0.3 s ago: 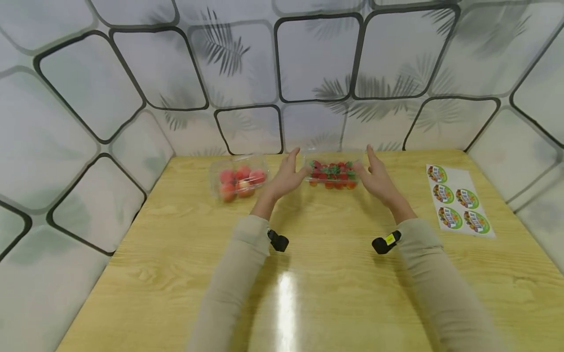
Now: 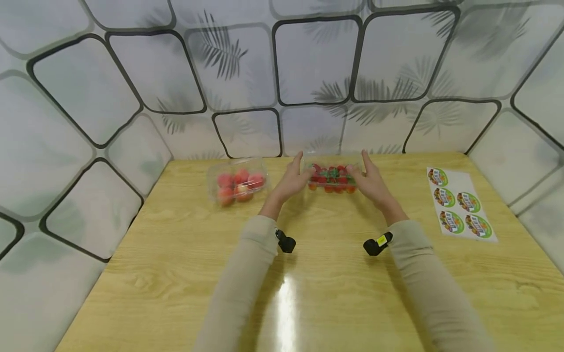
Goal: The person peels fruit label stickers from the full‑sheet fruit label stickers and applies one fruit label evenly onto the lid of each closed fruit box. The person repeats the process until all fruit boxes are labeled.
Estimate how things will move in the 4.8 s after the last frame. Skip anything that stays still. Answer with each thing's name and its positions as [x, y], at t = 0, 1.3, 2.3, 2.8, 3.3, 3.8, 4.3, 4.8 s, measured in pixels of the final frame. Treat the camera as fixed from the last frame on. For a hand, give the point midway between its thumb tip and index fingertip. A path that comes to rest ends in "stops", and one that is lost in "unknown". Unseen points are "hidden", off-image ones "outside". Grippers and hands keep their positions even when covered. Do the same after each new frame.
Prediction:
right hand: [355, 157] [349, 172] [350, 169] [351, 168] [352, 166] [357, 162] [369, 157] [368, 165]

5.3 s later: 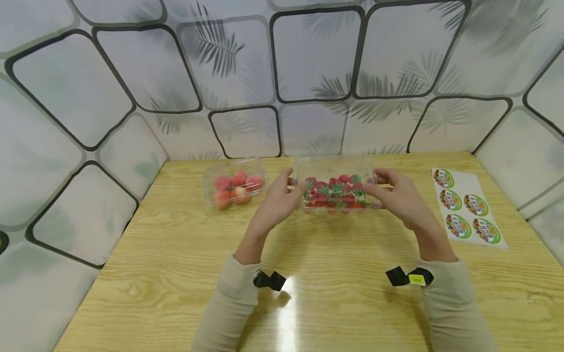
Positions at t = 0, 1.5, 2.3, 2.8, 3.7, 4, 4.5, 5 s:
clear plastic box of strawberries: [336, 188] [334, 206] [335, 214] [336, 216] stops
left hand: [299, 173] [302, 184] [306, 191] [305, 197] [304, 198] [306, 199] [305, 198] [311, 195]
right hand: [368, 175] [364, 193] [364, 199] stops

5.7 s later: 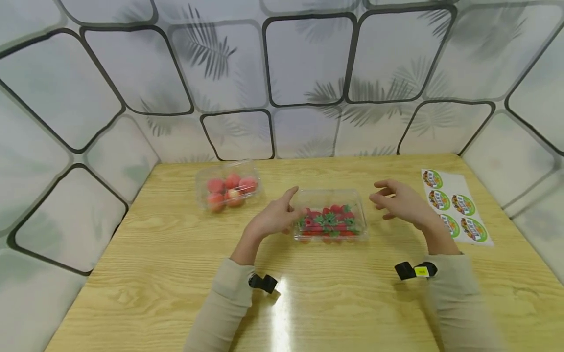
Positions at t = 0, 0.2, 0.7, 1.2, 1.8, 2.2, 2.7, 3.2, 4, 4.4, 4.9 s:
white sheet of fruit label stickers: [454, 206] [454, 206] [454, 206] [453, 206] [452, 206] [453, 204] [453, 206] [454, 202] [452, 185] [447, 182] [434, 174]
round fruit label sticker: [432, 179] [432, 179] [434, 180] [432, 180] [430, 180] [433, 177] [434, 177] [440, 173] [446, 149] hidden hidden
right hand: [370, 189] [388, 183] [436, 185] [447, 196] [446, 208] [445, 209] [453, 204] [465, 196] [457, 180] [454, 165] [440, 157]

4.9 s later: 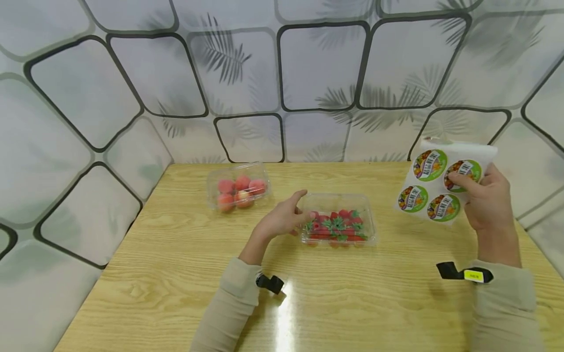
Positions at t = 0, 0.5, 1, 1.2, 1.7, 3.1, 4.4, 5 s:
white sheet of fruit label stickers: [445, 181] [427, 186] [424, 183] [424, 184] [408, 190] [369, 206] [357, 210] [358, 209]
round fruit label sticker: hidden hidden [409, 149] [407, 151] [389, 159] [347, 179] [338, 184] [338, 184]
left hand: [312, 201] [312, 201] [311, 201] [311, 201] [311, 200] [328, 181] [341, 198] [342, 199]
right hand: [451, 165] [433, 167] [430, 168] [429, 170] [413, 178] [374, 198] [352, 203] [350, 205]

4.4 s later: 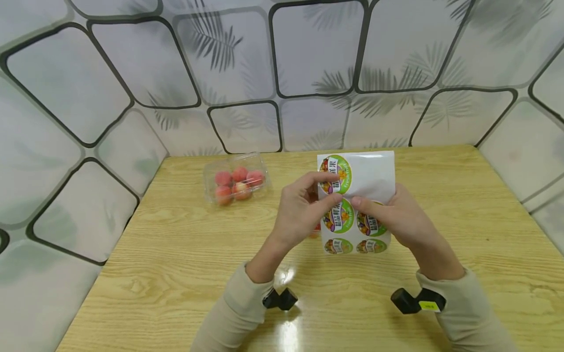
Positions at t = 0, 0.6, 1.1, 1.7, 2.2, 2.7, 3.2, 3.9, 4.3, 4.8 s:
white sheet of fruit label stickers: [356, 201] [359, 198] [362, 193] [366, 193] [367, 195] [363, 199] [361, 201] [375, 196] [384, 181] [415, 177]
round fruit label sticker: [336, 174] [336, 174] [338, 169] [341, 170] [341, 173] [338, 173] [322, 163] [322, 168] stops
left hand: [339, 189] [341, 190] [340, 183] [341, 189] [339, 190] [333, 187] [314, 175] [306, 167] stops
right hand: [350, 193] [349, 195] [352, 192] [353, 191] [353, 195] [352, 197] [352, 197] [367, 193] [380, 183] [410, 164]

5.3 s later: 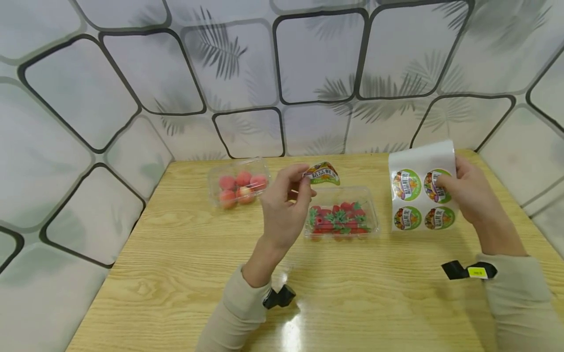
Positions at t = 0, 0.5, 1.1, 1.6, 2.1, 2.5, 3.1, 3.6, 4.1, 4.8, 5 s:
white sheet of fruit label stickers: [424, 185] [435, 192] [444, 201] [442, 204] stops
round fruit label sticker: [322, 174] [324, 177] [323, 177] [324, 179] [326, 180] [327, 181] [327, 182] [326, 181] [327, 182] stops
left hand: [308, 173] [311, 174] [311, 174] [313, 176] [315, 177] stops
right hand: [433, 169] [446, 172] [454, 184] [451, 192] [452, 189] [449, 192] unknown

